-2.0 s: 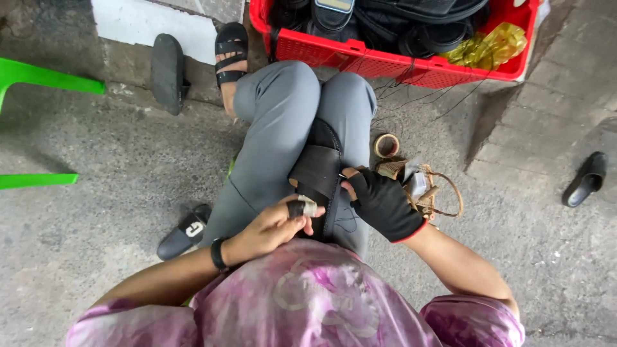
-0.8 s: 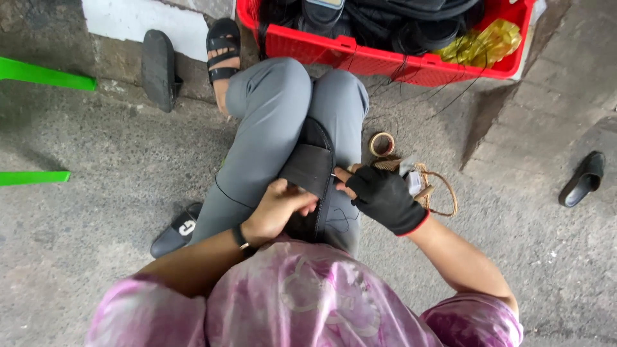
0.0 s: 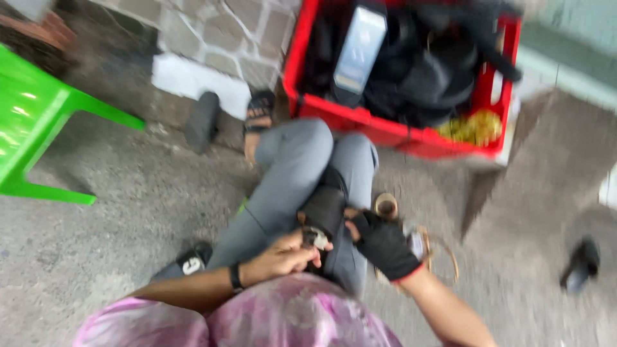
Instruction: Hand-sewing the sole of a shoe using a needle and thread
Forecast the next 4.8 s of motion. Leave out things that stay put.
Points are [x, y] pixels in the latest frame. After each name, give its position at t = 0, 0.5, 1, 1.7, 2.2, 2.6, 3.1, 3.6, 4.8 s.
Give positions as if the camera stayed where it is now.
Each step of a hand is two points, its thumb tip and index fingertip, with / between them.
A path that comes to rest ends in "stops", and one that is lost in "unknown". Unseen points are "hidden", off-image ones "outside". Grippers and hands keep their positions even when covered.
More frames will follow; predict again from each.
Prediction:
sewing awl: [350, 220] [351, 220] [341, 243] [529, 241] [348, 225] [348, 213] [348, 218] [345, 212] [346, 220]
black thread: hidden hidden hidden [362, 222] [352, 227] [285, 190] [344, 244] [346, 242] [345, 253]
left hand: [317, 248]/[329, 244] [329, 232]/[321, 237] [311, 254]/[303, 247] [230, 172]/[214, 167] [319, 219]/[318, 238] [273, 187]/[266, 162] [337, 243]/[347, 184] [301, 238]/[304, 233] [320, 230]/[321, 235]
right hand: [351, 223]/[349, 213] [356, 231]/[348, 213] [347, 246]/[338, 238] [523, 236]/[522, 237] [352, 216]/[341, 198] [360, 221]/[344, 203] [346, 227]/[341, 212] [342, 220]/[346, 211] [356, 223]/[346, 205]

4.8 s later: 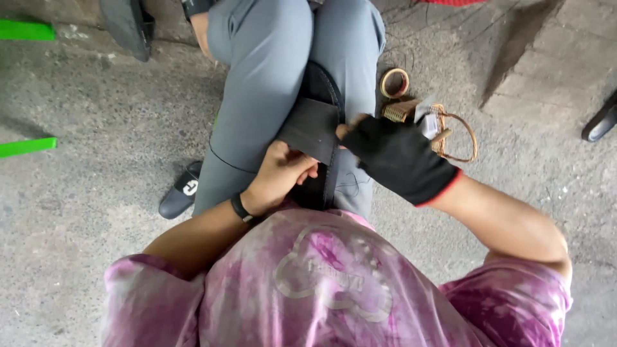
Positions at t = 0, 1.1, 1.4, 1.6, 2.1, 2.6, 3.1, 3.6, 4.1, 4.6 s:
sewing awl: [346, 144] [386, 129] [365, 144] [378, 166] [356, 138] [359, 133] [353, 131] [345, 131] [347, 134] [354, 131]
black thread: [349, 181] [356, 141] [349, 137] [352, 171] [355, 173] [256, 116] [356, 100] [356, 100] [358, 102] [360, 105]
left hand: [315, 155]/[316, 162] [295, 168]/[291, 165] [291, 167]/[286, 163] [268, 163]/[258, 159] [278, 151]/[254, 154] [217, 84]/[212, 91] [325, 176]/[345, 95] [330, 171]/[340, 102] [305, 189]/[317, 184] [320, 158]/[322, 158]
right hand: [359, 144]/[343, 123] [382, 129]/[380, 119] [368, 148]/[358, 134] [438, 122]/[447, 104] [356, 138]/[358, 101] [362, 138]/[352, 112] [380, 140]/[351, 120] [346, 147]/[337, 125] [346, 141]/[343, 121] [366, 131]/[351, 123]

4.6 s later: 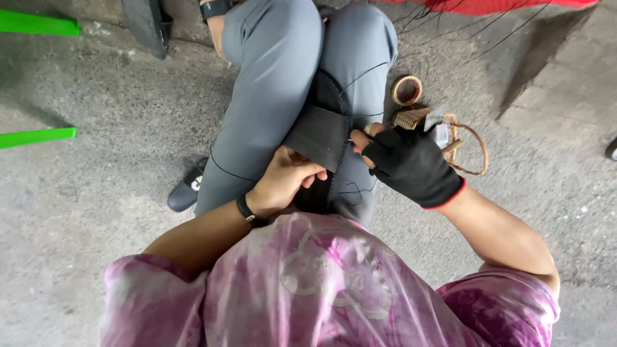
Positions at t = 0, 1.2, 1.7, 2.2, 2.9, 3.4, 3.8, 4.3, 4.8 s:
black slide sandal: [317, 138] [316, 138] [316, 138] [314, 139] [320, 139] [315, 136] [319, 141] [318, 139] [322, 150]
sewing awl: [355, 142] [544, 111] [502, 93] [357, 161] [350, 139] [348, 139] [347, 145] [390, 134] [362, 151]
black thread: [363, 116] [368, 136] [369, 130] [349, 182] [350, 183] [348, 188] [349, 188] [360, 131] [351, 194]
left hand: [322, 166]/[324, 166] [104, 128]/[106, 99] [284, 194]/[283, 199] [323, 190]/[299, 175] [330, 191]/[342, 108] [281, 164]/[270, 159] [316, 176]/[315, 169] [320, 164]/[318, 168] [312, 163]/[293, 139]
right hand: [367, 143]/[352, 134] [525, 121]/[530, 108] [463, 103]/[479, 103] [347, 142]/[349, 141] [377, 149]/[346, 127] [344, 152]/[345, 131] [352, 148]/[342, 131] [411, 139]/[396, 123] [349, 155]/[359, 155]

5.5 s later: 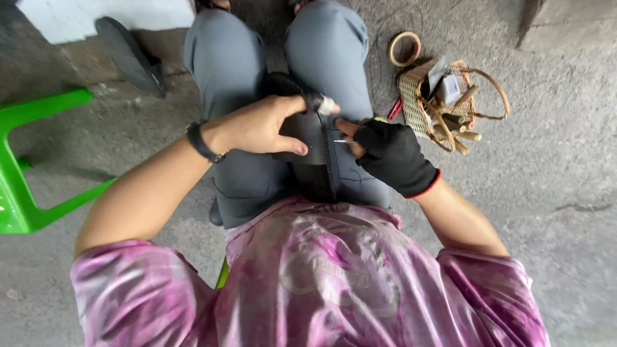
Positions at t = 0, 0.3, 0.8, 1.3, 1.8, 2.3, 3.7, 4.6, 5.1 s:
black slide sandal: [307, 140] [297, 138] [304, 136] [304, 136] [304, 136] [307, 134] [306, 149] [305, 149] [293, 139]
sewing awl: [348, 142] [385, 156] [596, 75] [332, 140] [327, 124] [329, 123] [336, 152] [408, 146] [328, 146]
black thread: [351, 175] [340, 130] [355, 129] [299, 106] [241, 83] [234, 84] hidden [347, 135] [202, 99]
left hand: [318, 157]/[333, 113] [297, 111]/[296, 76] [135, 56]/[139, 79] [258, 68]/[272, 96] [218, 104]/[209, 92] [321, 169]/[307, 87] [291, 127]/[272, 133] [287, 116]/[282, 116] [249, 94]/[254, 119]
right hand: [353, 140]/[341, 125] [380, 166]/[378, 164] [571, 100]/[570, 69] [347, 115]/[307, 103] [369, 124]/[322, 111] [371, 121]/[320, 110] [339, 161]/[337, 142] [408, 151]/[381, 126] [330, 146]/[329, 139]

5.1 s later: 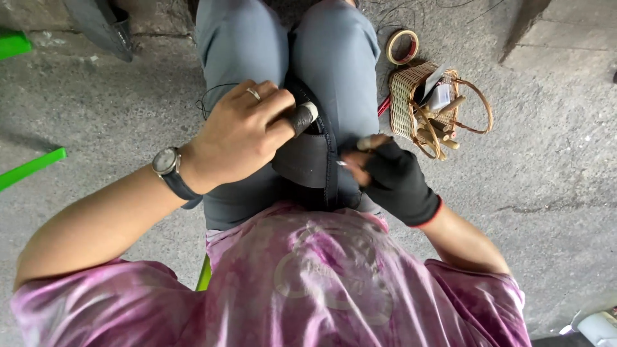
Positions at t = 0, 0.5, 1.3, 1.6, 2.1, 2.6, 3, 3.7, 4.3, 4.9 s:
black slide sandal: [306, 150] [305, 143] [305, 143] [311, 143] [318, 141] [318, 138] [316, 143] [316, 139] [317, 146] [303, 135]
sewing awl: [346, 165] [583, 122] [340, 152] [344, 149] [344, 143] [355, 145] [351, 138] [340, 166] [361, 172] outside
black thread: [210, 98] [362, 143] [243, 121] [225, 96] [225, 96] [215, 88] [206, 82] [364, 131] [365, 157] [220, 92]
left hand: [276, 106]/[277, 135] [98, 30]/[119, 20] [226, 18]/[232, 41] [304, 194]/[308, 112] [331, 190]/[322, 120] [318, 122]/[337, 123] [325, 109]/[315, 91] [297, 95]/[286, 125] [294, 139]/[286, 151] [77, 56]/[75, 7]
right hand: [348, 165]/[348, 158] [561, 122]/[567, 111] [360, 143]/[328, 128] [381, 158]/[340, 138] [345, 146]/[345, 131] [365, 160]/[358, 130] [351, 153]/[350, 121] [344, 183]/[340, 172] [362, 171]/[366, 168] outside

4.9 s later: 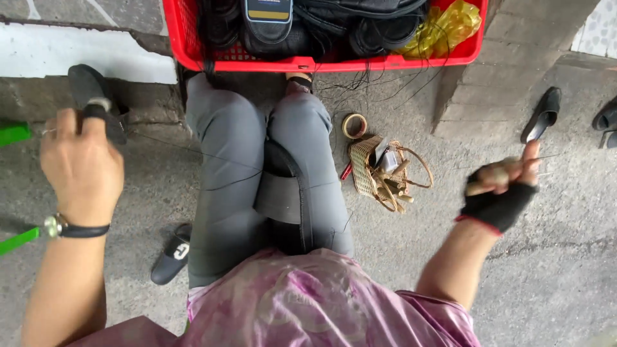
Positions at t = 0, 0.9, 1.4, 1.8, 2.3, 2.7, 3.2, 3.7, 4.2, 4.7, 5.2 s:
black slide sandal: [282, 196] [282, 196] [286, 193] [288, 187] [282, 180] [283, 179] [288, 187] [289, 192] [286, 188] stops
sewing awl: [536, 174] [323, 192] [314, 187] [315, 194] [313, 187] [314, 185] [318, 191] [331, 202] [324, 216] [479, 163] [324, 202]
black thread: [227, 162] [231, 167] [227, 130] [227, 130] [207, 126] [195, 124] [203, 141] [205, 147] [324, 173] [243, 164] [314, 200]
left hand: [115, 144]/[121, 114] [222, 115]/[219, 127] [299, 232]/[288, 166] [311, 222]/[291, 156] [258, 170]/[260, 177] [280, 158]/[272, 167] [295, 169]/[284, 154] [282, 175]/[279, 174] [271, 159]/[259, 167] [141, 137]/[155, 120] [285, 187]/[277, 200]
right hand: [525, 162]/[527, 164] [319, 196]/[311, 174] [345, 193]/[308, 178] [326, 207]/[305, 178] [316, 192]/[315, 179] [313, 192]/[315, 179] [315, 198]/[316, 181] [348, 195]/[329, 181] [323, 218]/[318, 213] [465, 167]/[457, 156] [330, 188]/[306, 173]

